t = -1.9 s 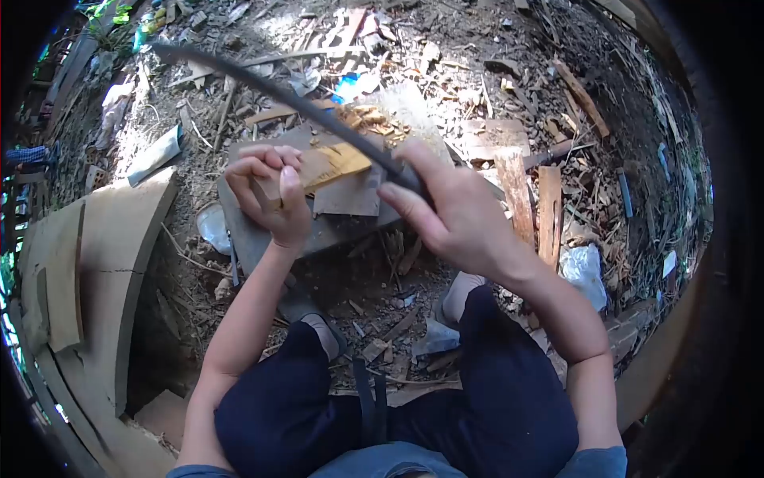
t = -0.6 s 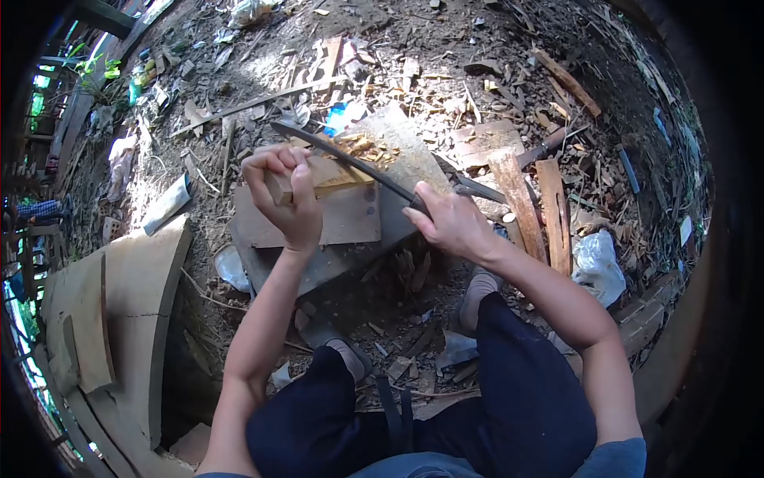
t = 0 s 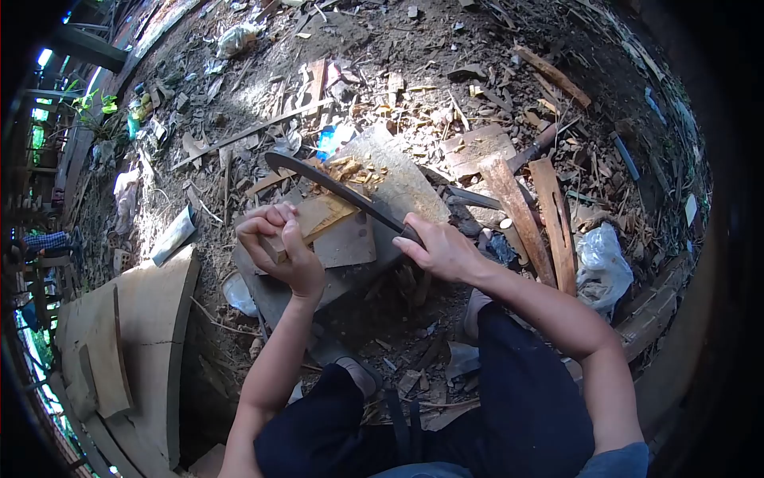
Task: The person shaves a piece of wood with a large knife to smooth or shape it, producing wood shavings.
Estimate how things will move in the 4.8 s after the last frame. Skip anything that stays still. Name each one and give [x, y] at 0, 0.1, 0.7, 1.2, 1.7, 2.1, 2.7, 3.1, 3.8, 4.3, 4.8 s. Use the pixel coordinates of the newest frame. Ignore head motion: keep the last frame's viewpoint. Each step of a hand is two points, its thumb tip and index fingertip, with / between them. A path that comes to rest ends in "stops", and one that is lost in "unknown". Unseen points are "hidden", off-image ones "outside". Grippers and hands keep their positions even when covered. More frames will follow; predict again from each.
long curved dark knife: [368, 207] [364, 204] [350, 195] [365, 209] [370, 206] [345, 141] [340, 160] [356, 194] [332, 164] [325, 177] [365, 210]
left hand: [290, 216]/[272, 227] [291, 217]/[273, 228] [289, 222]/[274, 227] [286, 224]/[271, 229] [283, 225]/[264, 231] [286, 232]/[267, 239] [288, 225]/[269, 233] [291, 219]/[274, 226] [288, 224]/[268, 232] [282, 227]/[262, 235] [280, 225]/[264, 238]
right hand: [400, 240]/[413, 227] [393, 235]/[408, 222] [382, 227]/[396, 212] [395, 238]/[406, 217] [407, 238]/[421, 222] [370, 222]/[384, 193] [368, 226]/[379, 199] [396, 237]/[408, 219] [362, 222]/[377, 196] [369, 229]/[387, 211] [402, 240]/[414, 226]

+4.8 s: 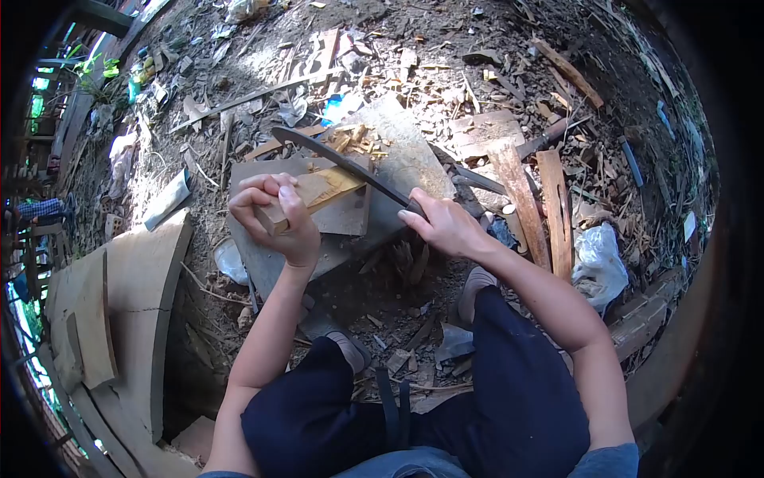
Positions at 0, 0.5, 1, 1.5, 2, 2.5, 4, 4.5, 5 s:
long curved dark knife: [370, 179] [354, 133] [355, 125] [363, 154] [376, 182] [352, 147] [377, 178] stops
left hand: [282, 185]/[265, 198] [288, 186]/[266, 195] [286, 186]/[266, 201] [290, 190]/[267, 201] [289, 191]/[266, 207] [296, 191]/[268, 207] [295, 188]/[268, 201] [298, 186]/[272, 203] [301, 187]/[271, 199]
right hand: [406, 213]/[418, 201] [383, 203]/[398, 173] [395, 192]/[412, 176] [403, 196]/[419, 187] [414, 217]/[425, 197] [396, 197]/[415, 192] [415, 209]/[427, 195] [412, 205]/[422, 206] [417, 208]/[428, 193]

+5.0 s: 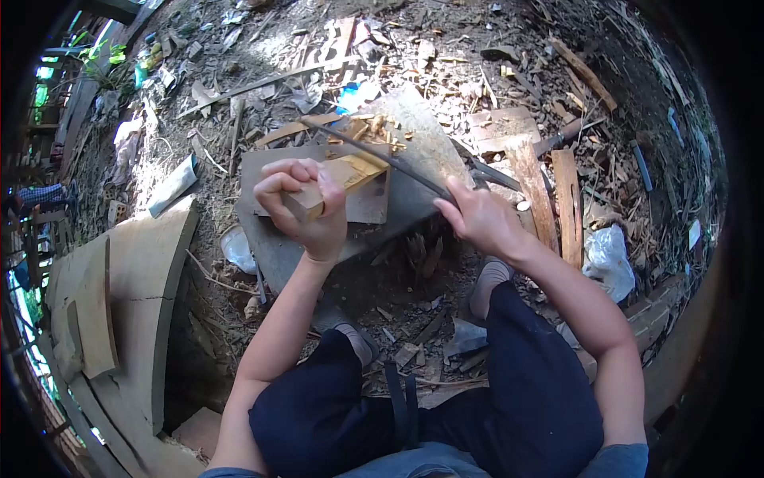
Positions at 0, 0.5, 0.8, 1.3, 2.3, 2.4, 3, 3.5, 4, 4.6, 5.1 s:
long curved dark knife: [400, 166] [401, 104] [397, 161] [389, 114] [399, 158] [394, 145] [400, 152] [398, 156] [405, 158] [400, 172] [390, 176]
yellowish tapered piece of wood: [338, 179] [340, 159] [335, 163] [351, 157] [343, 164] [347, 164] [347, 165] [345, 167] [354, 168] [344, 168] [340, 172]
left hand: [324, 173]/[293, 184] [317, 141]/[297, 142] [309, 148]/[287, 151] [330, 141]/[305, 144] [324, 154]/[298, 158] [324, 157]/[298, 161] [324, 156]/[300, 160] [326, 163]/[296, 167] [339, 159]/[306, 173] [332, 156]/[303, 173] [328, 172]/[300, 189]
right hand: [440, 200]/[449, 186] [428, 160]/[441, 151] [430, 192]/[447, 186] [428, 165]/[444, 166] [431, 193]/[445, 178] [430, 186]/[442, 179] [434, 183]/[444, 176] [431, 198]/[446, 184] [430, 189]/[443, 191] [429, 204]/[445, 203] [422, 215]/[435, 200]

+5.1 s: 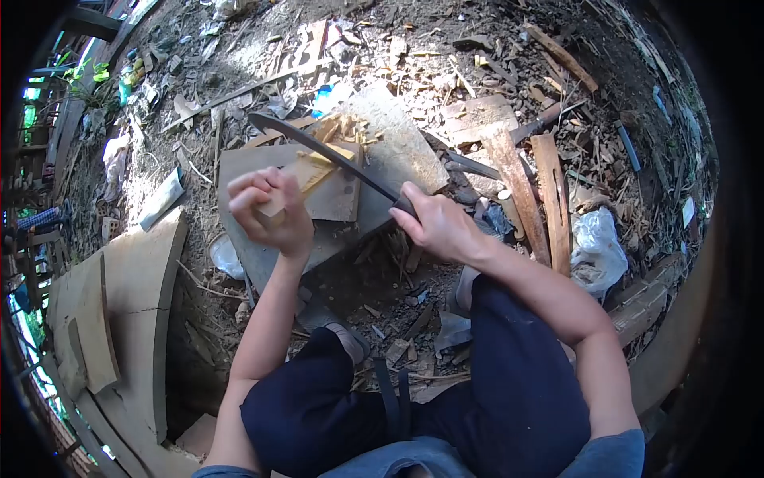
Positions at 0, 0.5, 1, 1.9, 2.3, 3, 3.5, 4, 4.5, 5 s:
long curved dark knife: [359, 174] [350, 146] [355, 115] [371, 161] [368, 174] [365, 164] [362, 173] [359, 170] [347, 134] [346, 107]
left hand: [291, 177]/[266, 195] [296, 153]/[265, 174] [298, 159]/[267, 179] [299, 154]/[271, 173] [308, 173]/[276, 186] [290, 164]/[270, 181] [290, 159]/[265, 177] [294, 155]/[268, 175] [292, 153]/[265, 173] [289, 163]/[258, 184]
right hand: [392, 211]/[407, 195] [388, 196]/[400, 174] [383, 180]/[402, 158] [404, 195]/[419, 184] [403, 213]/[418, 197] [400, 201]/[416, 189] [401, 207]/[414, 191] [396, 209]/[411, 192] [381, 198]/[397, 179] [377, 182]/[399, 169]

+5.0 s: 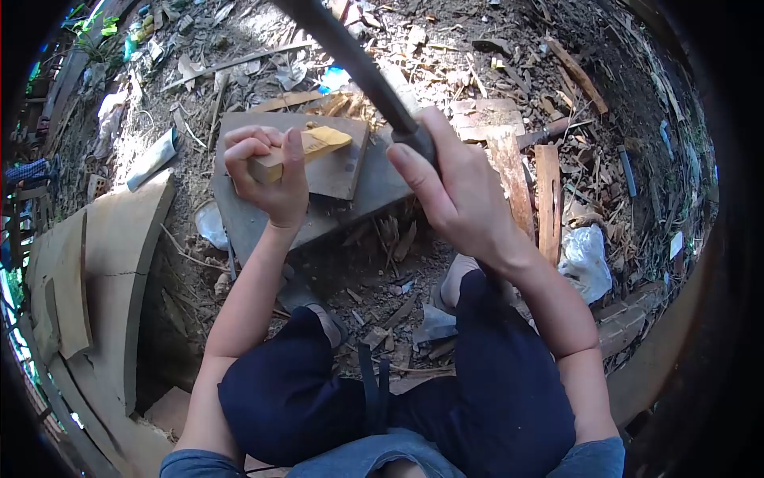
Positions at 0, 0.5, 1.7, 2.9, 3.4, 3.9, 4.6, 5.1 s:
long curved dark knife: [372, 81] [372, 148] [385, 126] [373, 142] [393, 127] [374, 144] stops
yellowish tapered piece of wood: [303, 148] [305, 143] [316, 135] [305, 142] [313, 136] [315, 133] [307, 137] [300, 146]
left hand: [299, 130]/[263, 148] [281, 128]/[260, 143] [290, 125]/[269, 133] [293, 130]/[263, 132] [294, 122]/[263, 121] [293, 111]/[277, 108] [290, 123]/[267, 124] [282, 135]/[259, 136]
right hand: [394, 162]/[414, 153] [403, 189]/[421, 180] [400, 175]/[418, 168] [401, 181]/[418, 172] [402, 165]/[422, 153] [400, 183]/[416, 180] [405, 177]/[421, 173] [404, 172]/[423, 169]

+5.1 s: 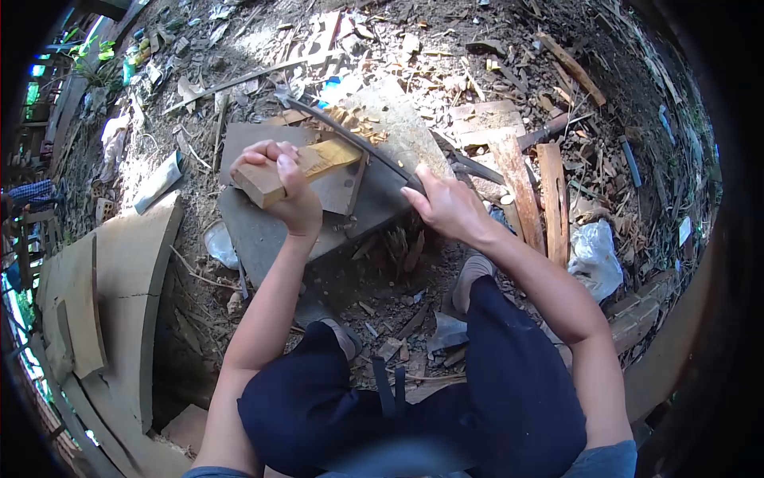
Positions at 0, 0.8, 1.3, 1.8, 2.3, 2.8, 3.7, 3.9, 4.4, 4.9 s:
long curved dark knife: [375, 152] [366, 101] [355, 127] [364, 150] [367, 155] [367, 156] [369, 94] [366, 160] [374, 136] [343, 129]
yellowish tapered piece of wood: [301, 165] [302, 166] [306, 160] [307, 158] [307, 155] [307, 153] [306, 162] [295, 166] [285, 173] [305, 179]
left hand: [283, 155]/[260, 158] [286, 157]/[262, 161] [290, 151]/[265, 154] [293, 141]/[267, 145] [295, 138]/[271, 142] [297, 142]/[270, 142] [295, 146]/[266, 148] [290, 149]/[262, 151] [237, 162]/[243, 165] [244, 160]/[261, 142]
right hand: [407, 184]/[426, 179] [392, 169]/[413, 160] [391, 178]/[412, 162] [399, 191]/[415, 174] [399, 194]/[415, 179] [403, 195]/[419, 180] [383, 163]/[406, 152] [400, 193]/[417, 179] [403, 181]/[417, 166] [377, 170]/[379, 167]

